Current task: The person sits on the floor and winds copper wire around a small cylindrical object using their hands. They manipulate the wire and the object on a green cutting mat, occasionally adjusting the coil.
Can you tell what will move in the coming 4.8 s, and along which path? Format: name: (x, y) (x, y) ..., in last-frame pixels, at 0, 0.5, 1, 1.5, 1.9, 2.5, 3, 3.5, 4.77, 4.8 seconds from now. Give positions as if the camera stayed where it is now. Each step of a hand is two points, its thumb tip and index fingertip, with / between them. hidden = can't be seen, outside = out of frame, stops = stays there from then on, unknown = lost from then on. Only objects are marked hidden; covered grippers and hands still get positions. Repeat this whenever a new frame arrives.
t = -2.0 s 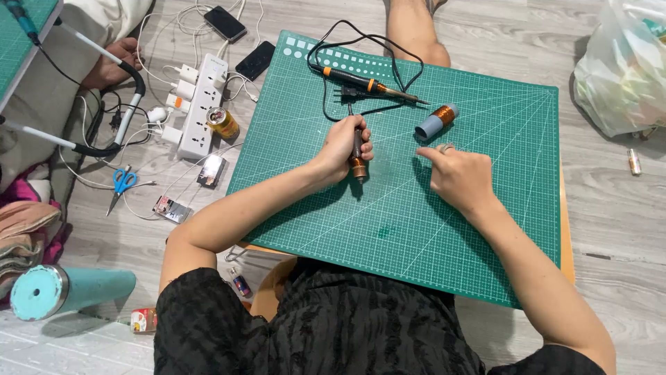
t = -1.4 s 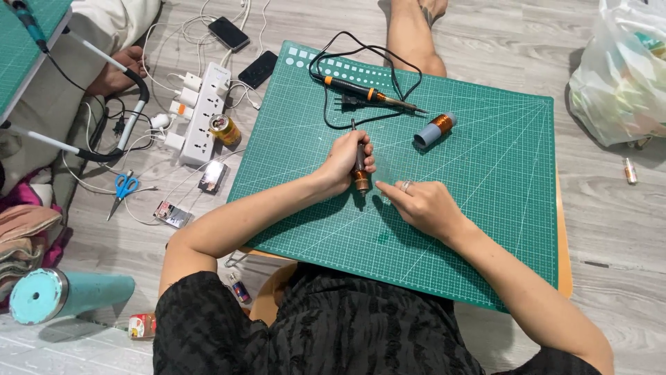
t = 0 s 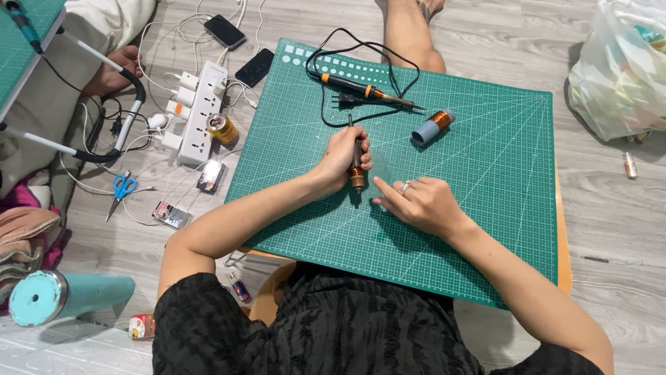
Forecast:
dark-handled screwdriver with copper coil: (356, 156) (358, 156) (352, 154) (341, 136) (335, 130) (321, 122) (344, 144) (343, 147) (365, 169) (365, 169)
gray tube spool of copper wire: (433, 127) (433, 127) (433, 127) (433, 127) (438, 175) (438, 156) (439, 134) (424, 134) (400, 121) (400, 121)
left hand: (359, 127)/(364, 134) (360, 128)/(365, 135) (360, 128)/(363, 132) (358, 109)/(358, 121) (345, 102)/(348, 110) (332, 91)/(336, 98) (361, 120)/(363, 130) (364, 124)/(365, 135) (385, 143)/(385, 157) (384, 143)/(385, 156)
right hand: (380, 195)/(379, 181) (387, 189)/(382, 190) (423, 159)/(414, 164) (489, 168)/(489, 179) (491, 190)/(497, 189) (455, 197)/(482, 194) (474, 173)/(484, 170) (430, 146)/(436, 126) (372, 204)/(376, 200) (372, 204)/(377, 200)

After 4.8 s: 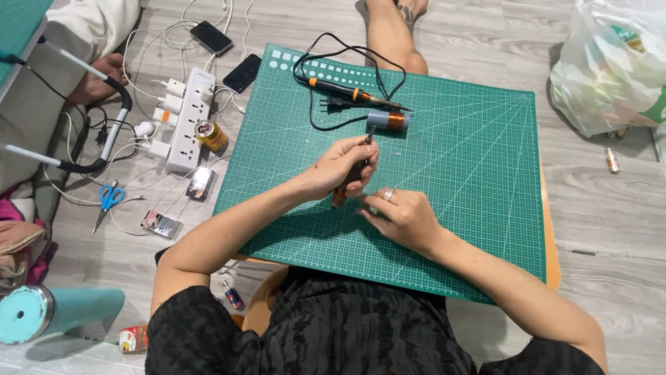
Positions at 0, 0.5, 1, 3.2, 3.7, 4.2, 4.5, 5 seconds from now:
dark-handled screwdriver with copper coil: (354, 173) (352, 165) (335, 147) (352, 185) (350, 184) (359, 177) (364, 170) (372, 175)
left hand: (372, 147)/(373, 160) (364, 134)/(367, 146) (350, 120)/(350, 135) (367, 177)/(364, 186) (366, 177)/(364, 185) (378, 172)/(376, 176) (375, 172)/(373, 169) (385, 179)/(380, 174)
right hand: (362, 207)/(366, 203) (353, 222)/(350, 225) (460, 141)/(472, 161) unknown

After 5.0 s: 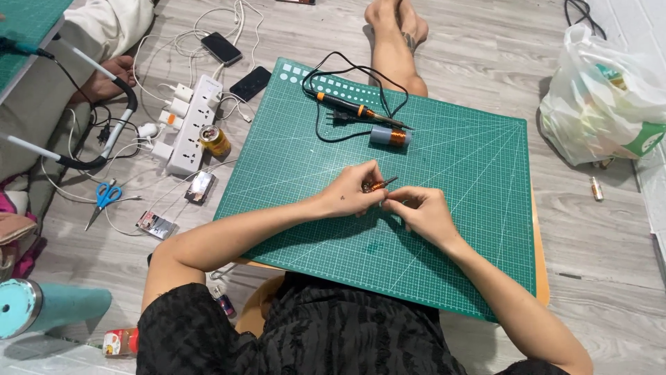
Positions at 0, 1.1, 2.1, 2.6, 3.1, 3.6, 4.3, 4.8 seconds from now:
dark-handled screwdriver with copper coil: (371, 187) (380, 214) (383, 189) (389, 180) (391, 196) (393, 201) (387, 189) (380, 171)
left hand: (383, 192)/(379, 187) (390, 223)/(388, 210) (387, 197)/(393, 180) (392, 184)/(403, 171) (396, 205)/(404, 190) (396, 211)/(405, 193) (395, 197)/(399, 182) (388, 176)/(392, 162)
right hand: (388, 203)/(387, 195) (396, 201)/(398, 201) (397, 191)/(396, 192) (407, 187)/(401, 185) (409, 186)/(414, 184) (411, 190)/(414, 188) (404, 191)/(409, 192) (410, 187)/(402, 188)

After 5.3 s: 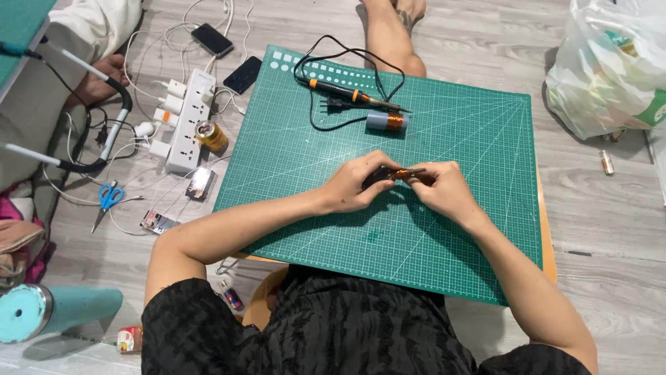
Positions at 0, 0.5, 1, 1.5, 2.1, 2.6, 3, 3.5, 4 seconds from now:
dark-handled screwdriver with copper coil: (386, 174) (384, 186) (384, 185) (379, 178) (379, 175) (373, 167) (375, 169) (383, 195) (379, 186)
left hand: (393, 181)/(399, 167) (393, 193)/(399, 183) (391, 195)/(394, 170) (389, 184)/(394, 166) (389, 180)/(391, 167) (385, 171)/(387, 158) (385, 175)/(389, 161) (388, 204)/(397, 169) (391, 194)/(399, 182)
right hand: (412, 180)/(402, 174) (411, 167)/(410, 166) (405, 162)/(406, 167) (399, 168)/(401, 173) (429, 160)/(407, 152) (422, 157)/(412, 159) (411, 169)/(399, 167) (406, 167)/(403, 166) (408, 172)/(408, 175)

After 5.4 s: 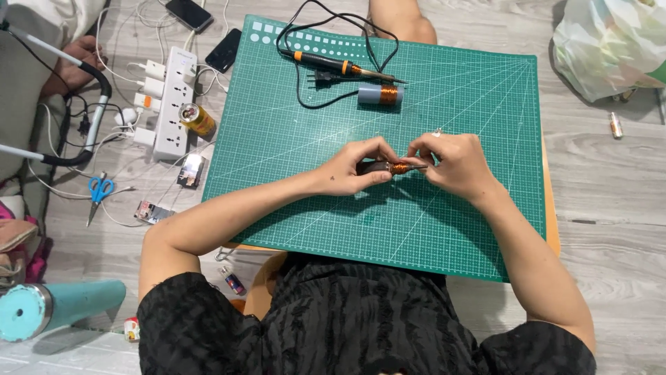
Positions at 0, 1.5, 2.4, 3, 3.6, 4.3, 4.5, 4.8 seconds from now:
dark-handled screwdriver with copper coil: (381, 167) (380, 168) (370, 145) (382, 177) (385, 176) (375, 150) (372, 145) (369, 142)
left hand: (390, 176)/(396, 162) (391, 177)/(400, 163) (382, 151)/(387, 134) (391, 185)/(397, 174) (391, 184)/(400, 159) (385, 154)/(391, 137) (382, 149)/(388, 132) (379, 145)/(386, 130)
right hand: (404, 157)/(411, 155) (415, 152)/(417, 158) (402, 157)/(395, 157) (406, 151)/(403, 151) (408, 150)/(413, 158) (408, 147)/(405, 149) (407, 151)/(399, 151) (406, 151)/(394, 149)

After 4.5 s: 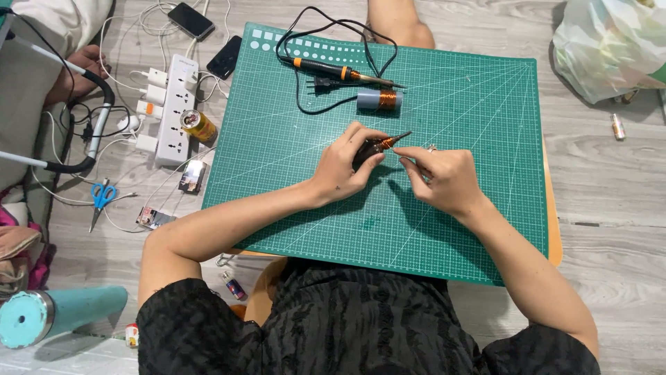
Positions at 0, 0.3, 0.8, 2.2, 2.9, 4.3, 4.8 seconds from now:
dark-handled screwdriver with copper coil: (373, 149) (370, 146) (383, 173) (377, 161) (383, 173) stops
left hand: (382, 153)/(388, 135) (379, 149)/(386, 134) (391, 179)/(397, 167) (385, 164)/(397, 152) (390, 181)/(400, 150) (390, 178)/(401, 167) (391, 184)/(403, 153)
right hand: (407, 154)/(399, 154) (407, 154)/(394, 153) (407, 153)/(412, 155) (407, 159)/(400, 154) (408, 155)/(412, 159) (406, 158)/(401, 158) (407, 156)/(414, 162)

